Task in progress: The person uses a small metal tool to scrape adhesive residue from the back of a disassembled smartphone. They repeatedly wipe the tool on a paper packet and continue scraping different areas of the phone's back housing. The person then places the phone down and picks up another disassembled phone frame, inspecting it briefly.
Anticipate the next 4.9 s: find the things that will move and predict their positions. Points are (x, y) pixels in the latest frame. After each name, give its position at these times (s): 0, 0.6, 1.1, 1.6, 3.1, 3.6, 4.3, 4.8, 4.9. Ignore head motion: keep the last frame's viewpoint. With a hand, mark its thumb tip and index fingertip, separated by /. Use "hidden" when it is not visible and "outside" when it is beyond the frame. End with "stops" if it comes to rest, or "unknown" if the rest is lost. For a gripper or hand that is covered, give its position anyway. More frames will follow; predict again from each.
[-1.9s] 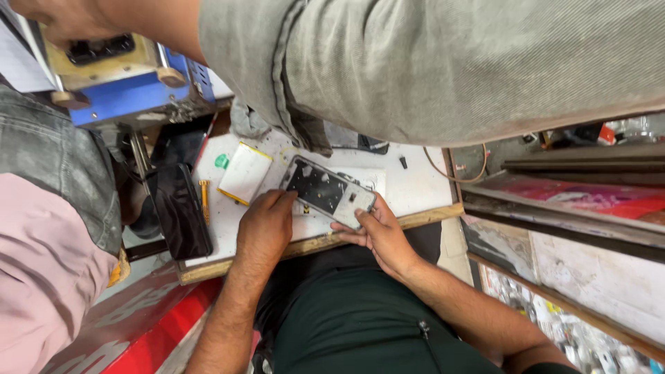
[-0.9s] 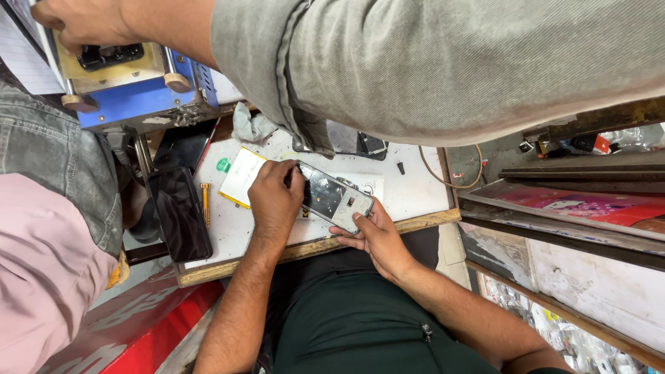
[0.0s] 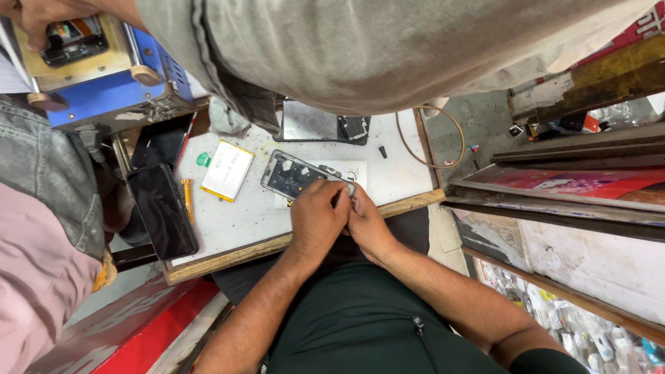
silver phone frame with black center: (303, 181) (299, 180) (300, 179) (298, 179) (313, 186) (316, 189) (312, 186) (311, 184) (313, 179)
left hand: (346, 192)/(343, 187) (347, 193)/(344, 187) (345, 186)/(341, 184) (349, 196)/(348, 190) (326, 177)/(322, 178) (309, 172)/(308, 171) (291, 160)/(290, 159) (269, 153)/(266, 156) (254, 165)/(254, 159)

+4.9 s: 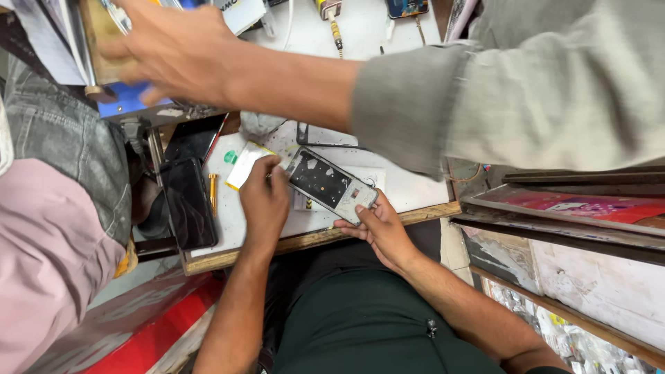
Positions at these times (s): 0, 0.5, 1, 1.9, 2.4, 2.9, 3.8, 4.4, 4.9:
silver phone frame with black center: (331, 185) (319, 184) (312, 178) (324, 160) stops
left hand: (278, 168)/(278, 162) (299, 191)/(301, 192) (286, 166)/(285, 159) (335, 151)/(332, 146) (337, 152)/(334, 148) (339, 155)/(337, 149) (339, 155)/(336, 149) (345, 157)/(342, 152) (338, 152)/(337, 148)
right hand: (359, 205)/(353, 191) (332, 223)/(333, 193) (318, 173)/(317, 148) (322, 167)/(319, 145) (323, 172)/(320, 141) (320, 171)/(320, 147) (323, 175)/(324, 152) stops

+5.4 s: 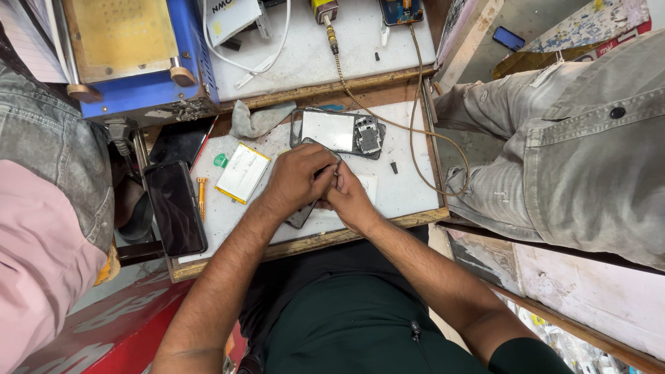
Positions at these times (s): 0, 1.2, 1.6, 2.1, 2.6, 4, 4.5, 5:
silver phone frame with black center: (309, 197) (331, 191) (333, 185) (344, 185) (343, 188) (351, 183) (340, 189) (339, 188)
grey wiping cloth: (257, 119) (257, 119) (285, 161) (340, 137) (298, 130) (318, 141) (322, 151) (316, 152)
left hand: (332, 168)/(331, 163) (244, 148)/(233, 124) (294, 154)/(289, 148) (335, 149)/(339, 140) (311, 128)/(308, 121) (313, 153)/(319, 140) (316, 158)/(321, 147) (310, 158)/(312, 147)
right hand: (319, 182)/(316, 157) (330, 172)/(320, 145) (352, 143)/(319, 129) (359, 136)/(326, 142) (368, 146)/(321, 160) (375, 144)/(334, 138) (355, 143)/(320, 148) (353, 143)/(314, 162)

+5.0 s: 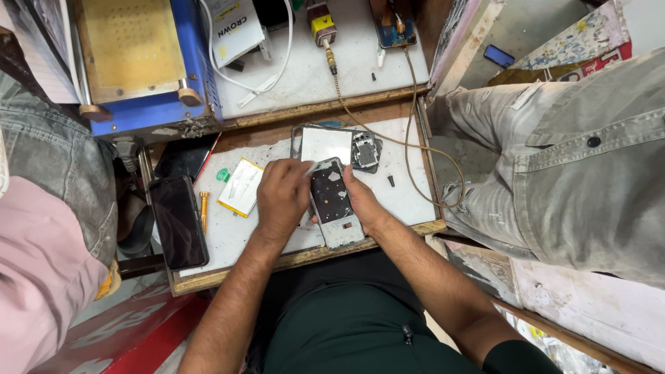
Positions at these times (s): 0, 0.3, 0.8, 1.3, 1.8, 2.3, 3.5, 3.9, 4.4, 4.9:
grey wiping cloth: (314, 167) (317, 168) (319, 168) (321, 164) (312, 167) (302, 172) (229, 148) stops
left hand: (308, 173)/(310, 163) (309, 179)/(315, 167) (312, 179)/(316, 166) (310, 175)/(316, 160) (307, 181)/(314, 166) (299, 182)/(303, 170) (247, 172)/(244, 160) (233, 182)/(226, 179) (318, 177)/(316, 166) (320, 172)/(318, 162)
right hand: (349, 159)/(312, 177) (348, 161)/(315, 171) (343, 160)/(313, 171) (346, 155)/(312, 170) (348, 159)/(313, 174) (347, 161)/(310, 170) (341, 175)/(327, 159) (353, 163)/(324, 161) stops

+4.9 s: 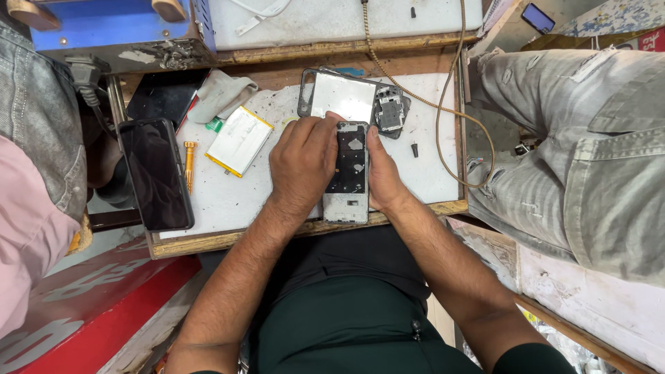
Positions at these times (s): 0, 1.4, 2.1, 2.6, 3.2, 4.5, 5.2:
grey wiping cloth: (220, 95) (220, 95) (220, 95) (220, 95) (255, 91) (350, 133) (343, 123)
left hand: (332, 130)/(332, 118) (342, 133)/(338, 123) (347, 133)/(345, 125) (313, 128)/(311, 118) (277, 101)/(264, 92) (348, 120)/(353, 116) (338, 121)/(328, 118)
right hand: (376, 125)/(333, 119) (377, 129)/(335, 115) (372, 140)/(337, 114) (388, 125)/(334, 110) (371, 116)/(323, 113) (358, 115)/(315, 139) (367, 112)/(317, 143)

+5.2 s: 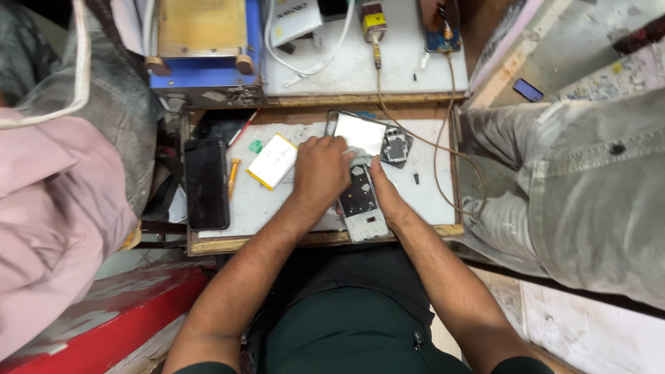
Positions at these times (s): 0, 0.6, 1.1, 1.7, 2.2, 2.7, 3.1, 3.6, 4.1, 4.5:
silver phone frame with black center: (361, 201) (361, 198) (362, 199) (361, 196) (363, 195) (350, 182) (336, 184) stops
grey wiping cloth: (357, 157) (293, 162) (345, 162) (290, 155) (244, 148) stops
small metal scraping tool: hidden hidden hidden hidden hidden (293, 175) (339, 168) (351, 160) stops
left hand: (353, 156)/(345, 154) (294, 161)/(291, 153) (344, 165)/(343, 156) (291, 169)/(298, 163) (293, 189)/(291, 180) (289, 182)/(292, 168) (336, 171)/(335, 162) (348, 164)/(348, 157) (348, 163)/(347, 160) (345, 162)/(343, 161)
right hand: (377, 150)/(334, 174) (377, 151)/(339, 153) (374, 149)/(334, 167) (381, 153)/(345, 153) (373, 156)/(348, 144) (366, 157)/(359, 136) (349, 178)/(346, 155) stops

